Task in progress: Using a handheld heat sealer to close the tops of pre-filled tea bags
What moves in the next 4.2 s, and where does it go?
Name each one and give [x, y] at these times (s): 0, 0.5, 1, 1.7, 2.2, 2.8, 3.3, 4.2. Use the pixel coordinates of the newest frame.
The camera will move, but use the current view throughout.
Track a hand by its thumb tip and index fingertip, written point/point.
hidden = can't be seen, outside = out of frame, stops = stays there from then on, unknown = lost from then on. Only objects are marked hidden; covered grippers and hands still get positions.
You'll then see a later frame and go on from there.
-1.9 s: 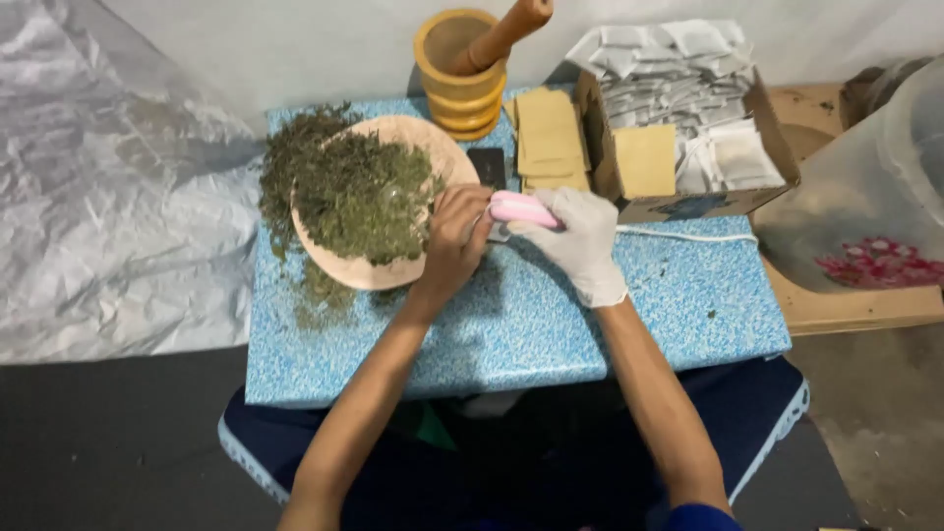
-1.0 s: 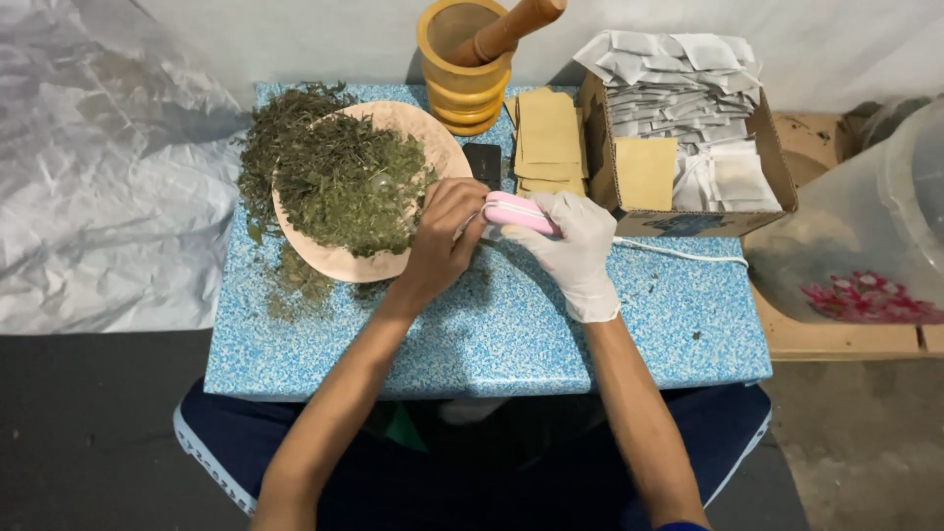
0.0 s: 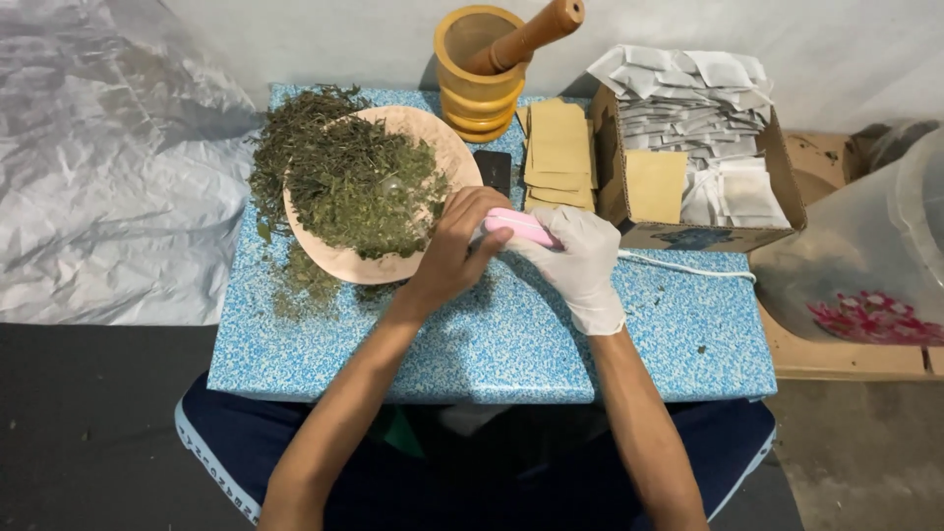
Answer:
left hand: [510, 227]/[516, 211] [512, 226]/[516, 215] [515, 228]/[518, 216] [518, 234]/[513, 221] [518, 231]/[504, 228] [518, 225]/[492, 232] [517, 224]/[492, 231] [512, 218]/[486, 227]
right hand: [498, 236]/[530, 224] [499, 237]/[530, 223] [536, 212]/[551, 235] [540, 217]/[548, 240] [554, 208]/[557, 236] [559, 210]/[559, 235] [561, 211]/[557, 236] [570, 208]/[571, 237]

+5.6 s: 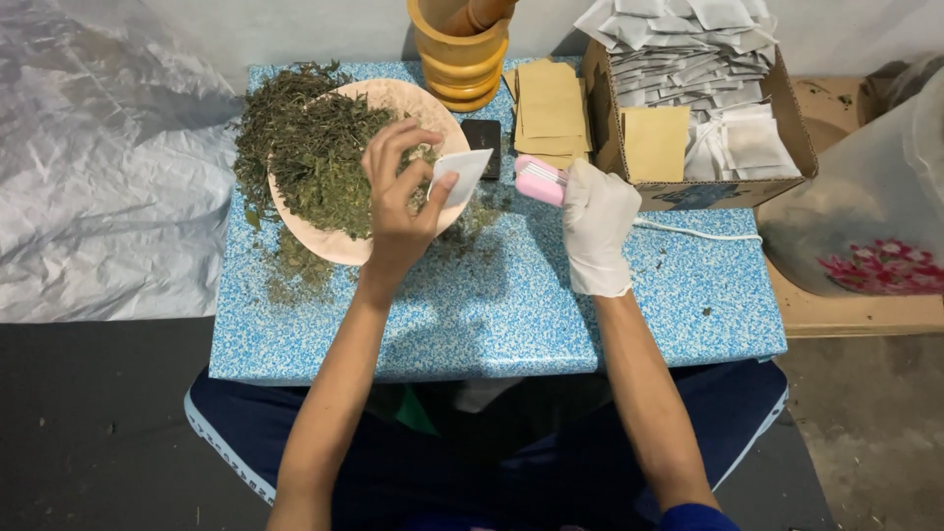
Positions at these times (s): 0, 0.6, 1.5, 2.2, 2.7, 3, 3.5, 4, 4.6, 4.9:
pink handheld heat sealer: [546, 183] [539, 183] [530, 189] [536, 188] [542, 185] [534, 192] [524, 198] [524, 200] [516, 209] [521, 210]
white filled tea bag: [459, 177] [481, 190] [494, 200] [492, 192] [482, 195] [496, 201] [498, 217] [493, 219] [484, 226] [497, 230]
left hand: [457, 168]/[444, 187] [487, 189]/[462, 201] [502, 204]/[496, 203] [489, 193]/[491, 194] [473, 187]/[488, 179] [489, 196]/[501, 187] [501, 206]/[492, 200] [511, 212]/[493, 209] [519, 224]/[504, 213] [522, 226]/[513, 216]
right hand: [574, 169]/[571, 192] [570, 170]/[567, 194] [559, 175]/[558, 192] [564, 172]/[559, 192] [570, 174]/[562, 195] [558, 179]/[557, 200] [554, 193]/[546, 198] [553, 187]/[547, 204] [535, 205]/[546, 213] [539, 198]/[547, 214]

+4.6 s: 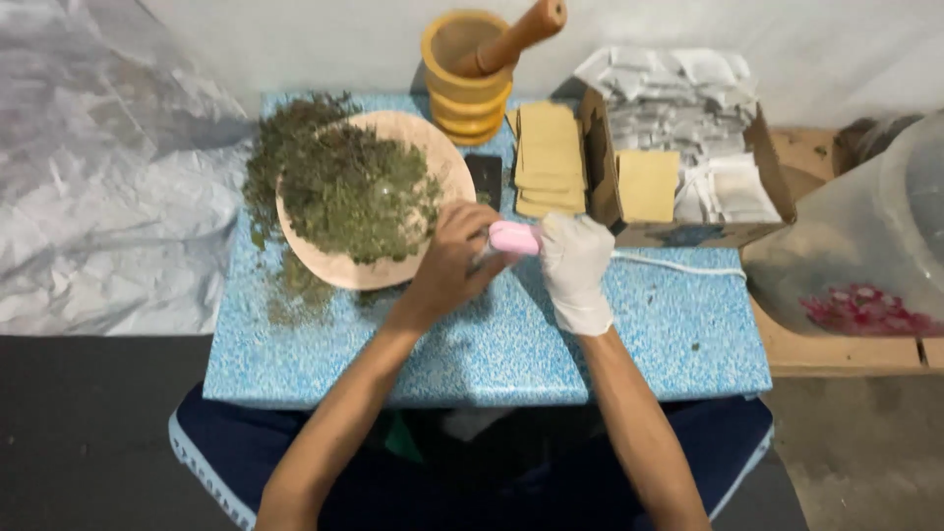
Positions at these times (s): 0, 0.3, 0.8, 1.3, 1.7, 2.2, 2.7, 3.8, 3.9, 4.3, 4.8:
pink handheld heat sealer: [519, 239] [523, 240] [525, 237] [530, 232] [530, 231] [535, 231] [533, 237] [539, 232] stops
white filled tea bag: [488, 254] [500, 259] [499, 254] [503, 248] [504, 249] [506, 240] [497, 237] [492, 235] [491, 236] [490, 231] [483, 232]
left hand: [522, 253]/[507, 243] [524, 255]/[516, 245] [522, 255]/[517, 243] [519, 244]/[511, 240] [516, 239]/[519, 224] [512, 239]/[524, 214] [510, 240]/[523, 209] [495, 231]/[512, 199] [493, 230]/[510, 199] [485, 226]/[502, 193] [475, 223]/[496, 191]
right hand: [538, 236]/[546, 244] [541, 229]/[547, 244] [548, 231]/[548, 242] [541, 225]/[551, 235] [554, 227]/[550, 234] [554, 221]/[558, 232] [535, 237]/[557, 239] [560, 221]/[558, 230] [567, 220]/[559, 233] [565, 215]/[560, 234] [573, 222]/[560, 233]

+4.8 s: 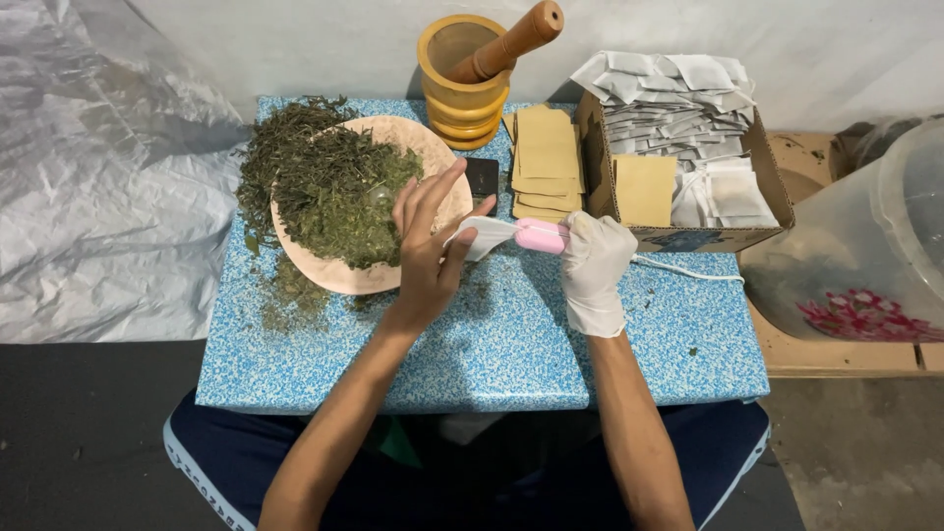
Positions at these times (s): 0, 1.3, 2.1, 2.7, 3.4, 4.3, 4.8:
pink handheld heat sealer: [546, 236] [529, 225] [520, 229] [521, 230] [522, 230] [509, 242] [508, 240]
white filled tea bag: [484, 236] [470, 232] [465, 235] [466, 236] [464, 237] [468, 252] [463, 249]
left hand: [476, 227]/[497, 194] [482, 218]/[481, 216] [488, 223]/[482, 219] [488, 223]/[475, 216] [485, 219]/[483, 219] [502, 243]/[512, 232] [498, 237]/[513, 230]
right hand: [576, 225]/[562, 236] [484, 253]/[526, 214] [486, 251]/[526, 225] [488, 246]/[524, 227] [490, 247]/[529, 226] [489, 242]/[514, 242] [488, 245]/[518, 240]

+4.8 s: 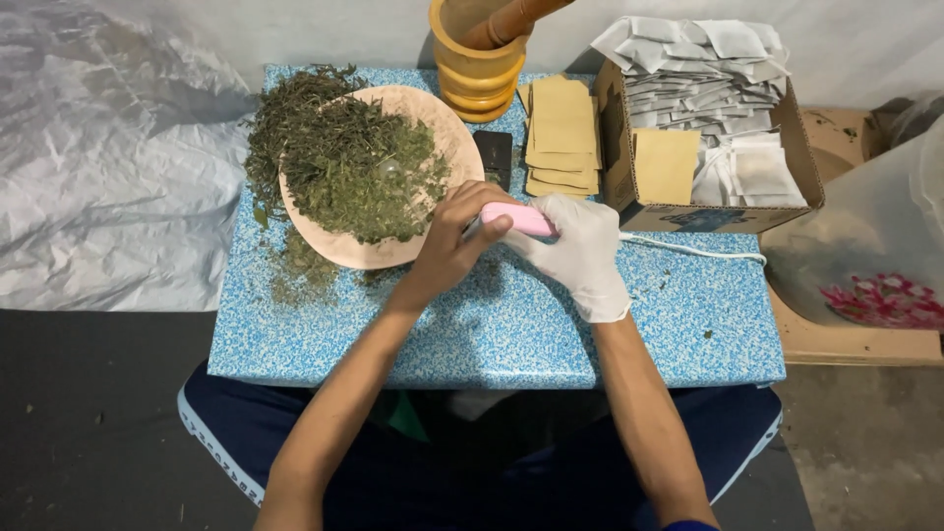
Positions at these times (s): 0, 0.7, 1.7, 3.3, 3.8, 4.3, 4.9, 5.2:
pink handheld heat sealer: [522, 220] [518, 211] [534, 204] [537, 198] [537, 227] [552, 199] stops
white filled tea bag: [475, 229] [466, 220] [483, 218] [491, 209] [490, 235] [503, 203] stops
left hand: [511, 217]/[527, 210] [500, 203]/[511, 202] [512, 212]/[499, 214] unknown
right hand: [500, 225]/[532, 220] [498, 221]/[546, 215] [510, 214]/[562, 218] [517, 206]/[568, 214] [527, 229]/[570, 246] [523, 213]/[578, 213] [516, 208]/[575, 207] [521, 210]/[577, 205]

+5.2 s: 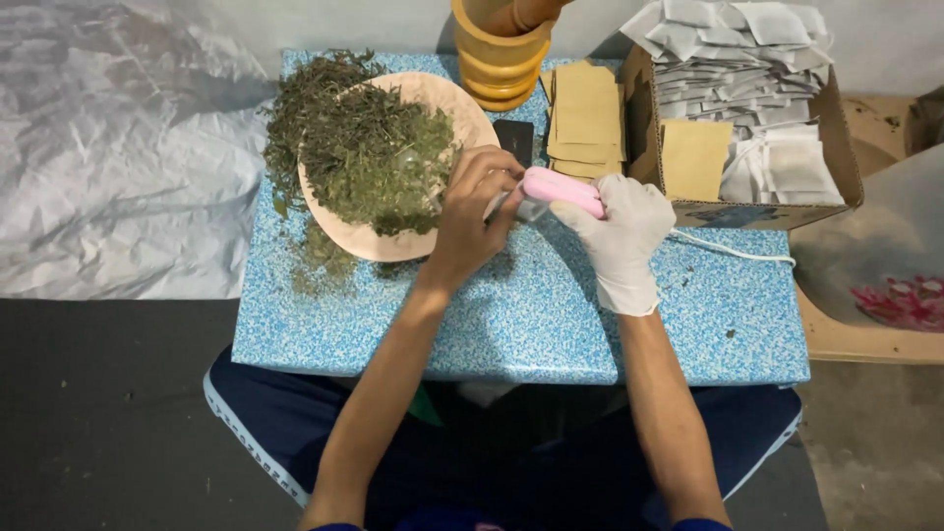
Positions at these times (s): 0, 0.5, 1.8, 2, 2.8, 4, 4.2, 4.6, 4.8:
pink handheld heat sealer: [566, 192] [570, 191] [591, 187] [597, 184] [600, 182] [565, 189] stops
white filled tea bag: [515, 205] [520, 203] [523, 187] [525, 183] [529, 176] [514, 203] stops
left hand: [525, 185]/[521, 194] [527, 182]/[519, 197] [515, 173]/[508, 188] [510, 168]/[504, 185] [518, 174]/[512, 186] [526, 185]/[525, 191] [525, 187]/[523, 192] stops
right hand: [537, 207]/[594, 202] [540, 208]/[596, 200] [560, 201]/[615, 196] [566, 198]/[621, 195] [562, 210]/[618, 177] [529, 220]/[582, 192] [528, 216]/[582, 194] [530, 216]/[579, 199] [533, 216]/[577, 202]

